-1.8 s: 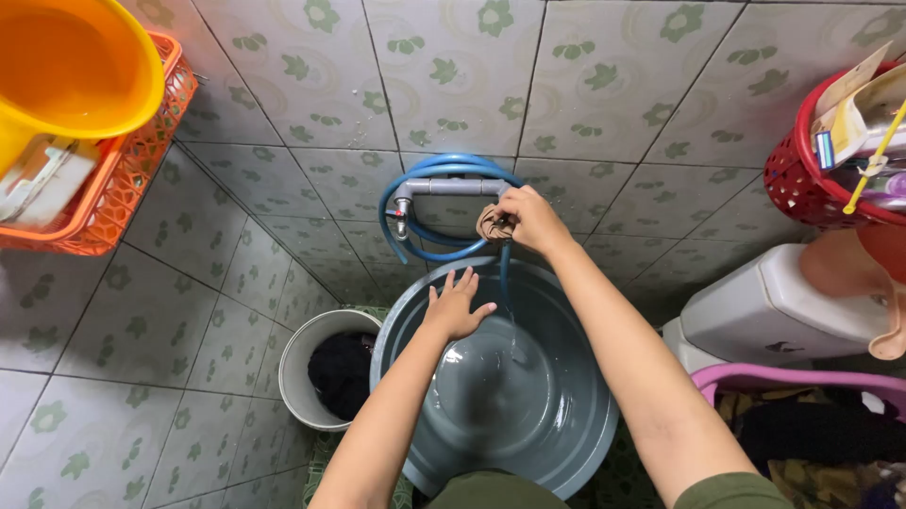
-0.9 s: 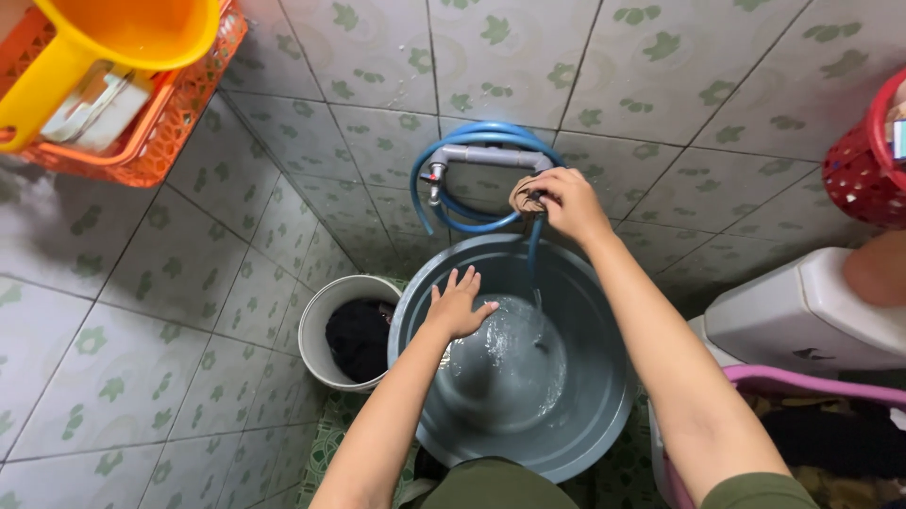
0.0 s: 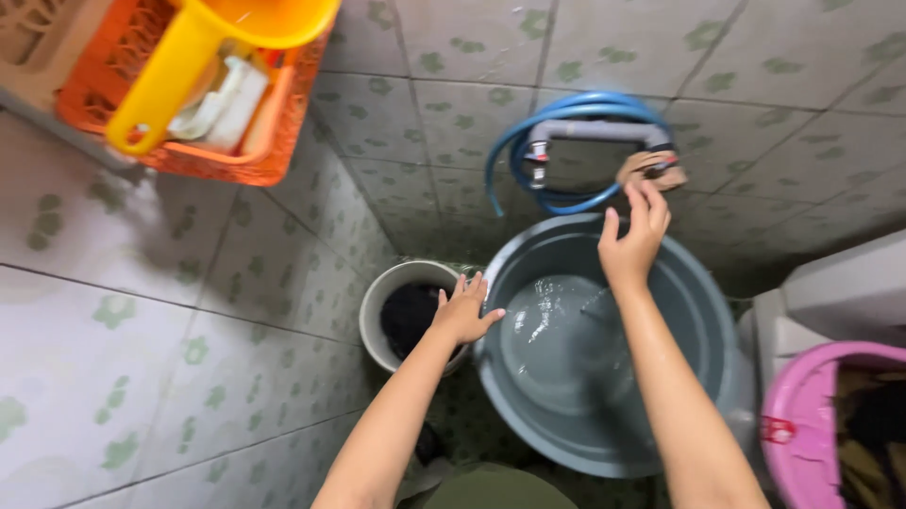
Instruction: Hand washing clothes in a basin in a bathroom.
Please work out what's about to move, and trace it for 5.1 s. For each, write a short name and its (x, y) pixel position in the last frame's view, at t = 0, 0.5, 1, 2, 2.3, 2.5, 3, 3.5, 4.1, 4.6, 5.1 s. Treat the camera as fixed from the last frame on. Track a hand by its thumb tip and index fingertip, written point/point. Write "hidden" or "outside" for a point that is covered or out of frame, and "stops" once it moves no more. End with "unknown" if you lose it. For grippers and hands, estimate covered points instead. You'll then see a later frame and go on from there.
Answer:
long black garment: (409, 317) (409, 317) (421, 319) (417, 314) (463, 284) (565, 267) (625, 342) (607, 345) (592, 343) (562, 345) (550, 347)
left hand: (503, 315)/(484, 279) (428, 334)/(415, 308) (417, 348)/(410, 328) (392, 312)/(416, 317) (432, 274)/(458, 269) (514, 250)/(531, 229) (621, 324)/(620, 310) (607, 324)/(582, 299) (556, 331)/(551, 322) (527, 344)/(527, 316) (503, 348)/(501, 336)
right hand: (609, 211)/(629, 183) (434, 323)/(433, 311) (417, 333)/(440, 307) (429, 318)/(421, 302) (504, 302)/(493, 272) (632, 297)/(617, 245) (652, 342)/(661, 328) (642, 328)/(642, 332) (622, 370)/(635, 364) (617, 349)/(631, 334) (602, 347)/(612, 332)

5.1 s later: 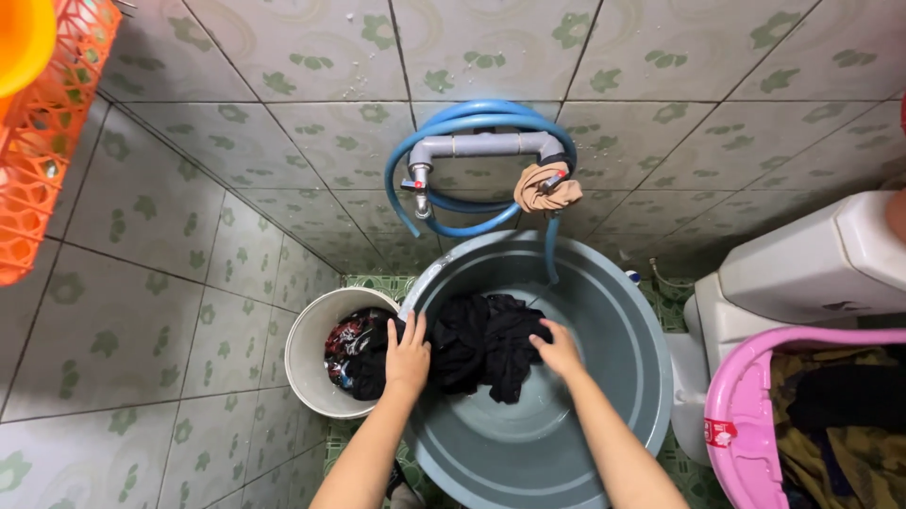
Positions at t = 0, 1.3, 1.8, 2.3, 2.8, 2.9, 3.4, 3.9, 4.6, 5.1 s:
short blue hose: (551, 249) (551, 249) (551, 249) (551, 249) (553, 233) (550, 228) (554, 234) (548, 277) (552, 257) (549, 259)
long black garment: (474, 345) (494, 337) (506, 339) (520, 345) stops
left hand: (426, 353)/(421, 341) (436, 335)/(431, 328) (435, 314)/(431, 291) (551, 318)/(542, 302) (558, 217)/(561, 222) (561, 216)/(564, 228) (576, 218)/(566, 215) (573, 224)/(568, 222) (561, 241)/(557, 240) (560, 237)/(559, 240)
right hand: (533, 334)/(543, 316) (602, 294)/(600, 287) (637, 338)/(647, 320) (584, 231)/(585, 214) (552, 179)/(549, 168) (551, 179)/(546, 169) (551, 181)/(545, 169) (569, 188)/(548, 174) (554, 188)/(551, 176) (556, 189)/(555, 180)

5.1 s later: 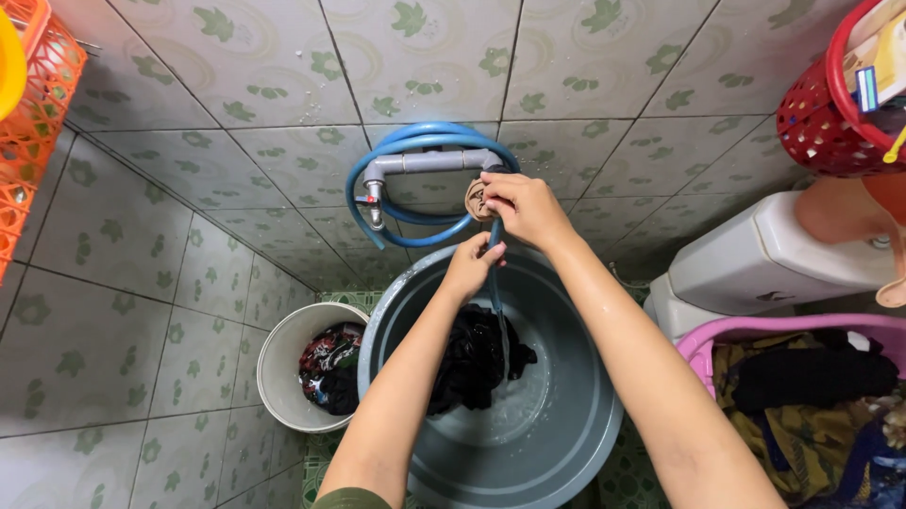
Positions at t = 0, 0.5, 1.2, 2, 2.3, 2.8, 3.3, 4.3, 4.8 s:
tap handle with red cap: (486, 197) (519, 192) stops
short blue hose: (493, 266) (500, 266) (539, 245) (518, 260) stops
smaller black garment: (340, 390) (340, 390) (340, 390) (340, 390) (340, 390) (357, 382) (362, 378) (317, 376) (476, 380)
green and floral garment: (331, 351) (331, 351) (331, 351) (331, 351) (331, 351) (331, 351) (317, 337) (204, 360) (481, 383)
left hand: (505, 246)/(504, 249) (475, 305)/(475, 292) (405, 360)/(408, 354) (381, 368)/(387, 362) (356, 366)/(360, 363) (353, 366)/(348, 358) (353, 368)/(345, 360) (287, 351)/(321, 334) (433, 321)/(433, 299)
right hand: (490, 202)/(489, 194) (538, 249)/(543, 230) (533, 294)/(533, 270) (449, 333)/(454, 312) (374, 364)/(376, 340) (362, 370)/(387, 349) (375, 369)/(380, 340) (319, 375)/(315, 333) (524, 397)/(529, 343)

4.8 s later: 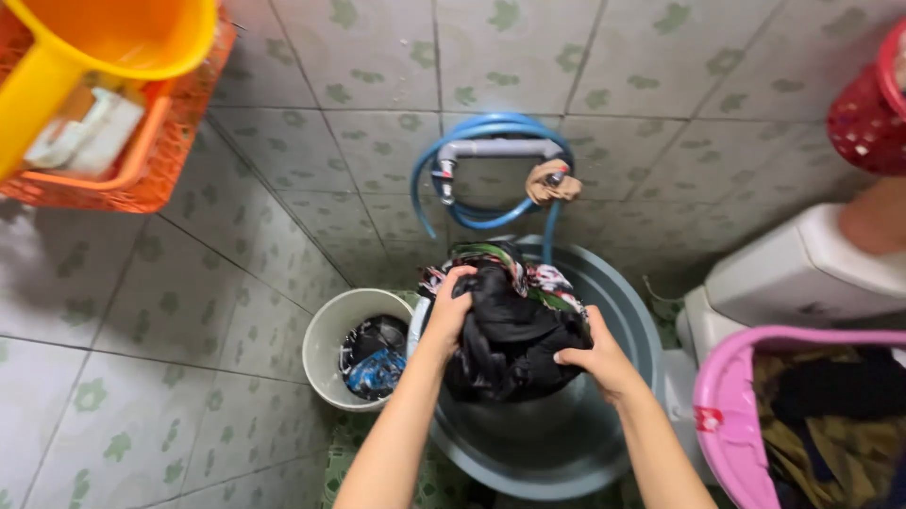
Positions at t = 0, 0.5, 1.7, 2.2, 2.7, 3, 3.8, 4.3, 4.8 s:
smaller black garment: (512, 339) (501, 352) (523, 409) (523, 409) hidden hidden hidden hidden hidden
green and floral garment: (535, 283) (573, 321) (597, 334) (599, 342) (583, 323) (599, 309) (559, 340) (667, 310) (639, 293)
left hand: (474, 288)/(475, 269) (480, 355)/(483, 335) (594, 314)/(580, 293) (594, 322)/(583, 330) (530, 278)/(533, 293) (538, 278)/(537, 270) (476, 318)/(472, 334) (591, 283)/(601, 306) (554, 255)/(565, 264)
right hand: (558, 358)/(564, 311) (590, 307)/(607, 301) (603, 305)/(586, 306) (600, 308)/(623, 320) (662, 278)/(679, 280) (676, 279)/(691, 260) (634, 312)/(626, 292) (723, 309)/(733, 303) (708, 296)/(726, 298)

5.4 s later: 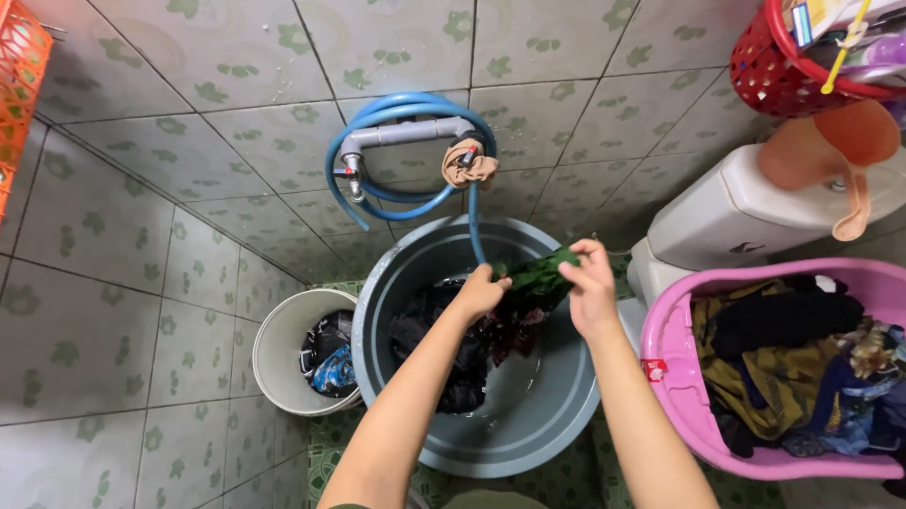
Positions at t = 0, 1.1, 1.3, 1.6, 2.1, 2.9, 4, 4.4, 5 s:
smaller black garment: hidden (462, 368) (466, 364) (510, 372) (509, 328) (510, 302) (529, 302) (501, 350) (510, 371)
green and floral garment: (532, 290) (501, 301) (501, 301) (501, 301) (501, 301) (501, 301) (501, 301) (501, 301) (518, 311)
left hand: (512, 278)/(506, 274) (446, 352)/(431, 350) (453, 335)/(453, 341) (503, 353)/(510, 360) (462, 292)/(470, 290) (481, 307)/(481, 267) (476, 327)/(466, 309) (500, 332)/(491, 299) (490, 344)/(492, 292)
right hand: (563, 266)/(575, 246) (510, 316)/(503, 317) (508, 336)/(500, 337) (506, 334)/(489, 339) (541, 319)/(520, 296) (541, 312)/(547, 315) (595, 286)/(607, 279) (515, 321)/(529, 290) (520, 330)/(503, 290)

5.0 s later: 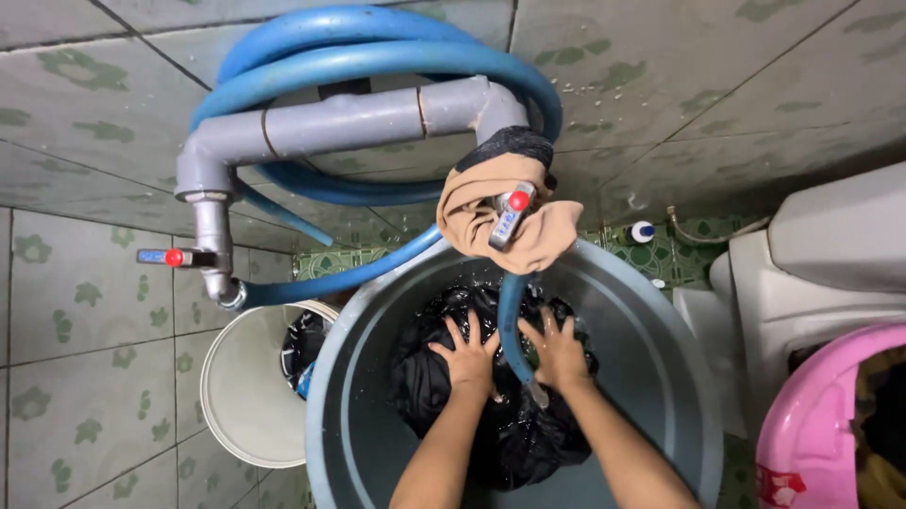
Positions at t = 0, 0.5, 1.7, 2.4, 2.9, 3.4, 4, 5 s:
long black garment: (432, 368) (432, 368) (452, 345) (452, 349) (445, 340) stops
smaller black garment: (521, 431) (517, 438) (495, 426) (515, 436) (515, 427) (503, 427) (500, 437) (528, 471)
green and floral garment: (539, 396) (560, 407) (561, 443) (562, 371) (535, 363) (554, 384) (567, 355) (564, 408)
left hand: (495, 400)/(502, 321) (506, 457)/(515, 413) (490, 397)/(487, 358) (529, 391)/(503, 335) (493, 411)/(492, 331) (483, 396)/(487, 357) (499, 404)/(482, 335) (531, 375)/(531, 374)
right hand: (538, 374)/(518, 315) (543, 419)/(549, 398) (529, 385)/(539, 369) (529, 386)/(541, 370) (530, 402)/(516, 328) (538, 390)/(540, 347) (508, 381)/(511, 334) (569, 270)/(572, 244)

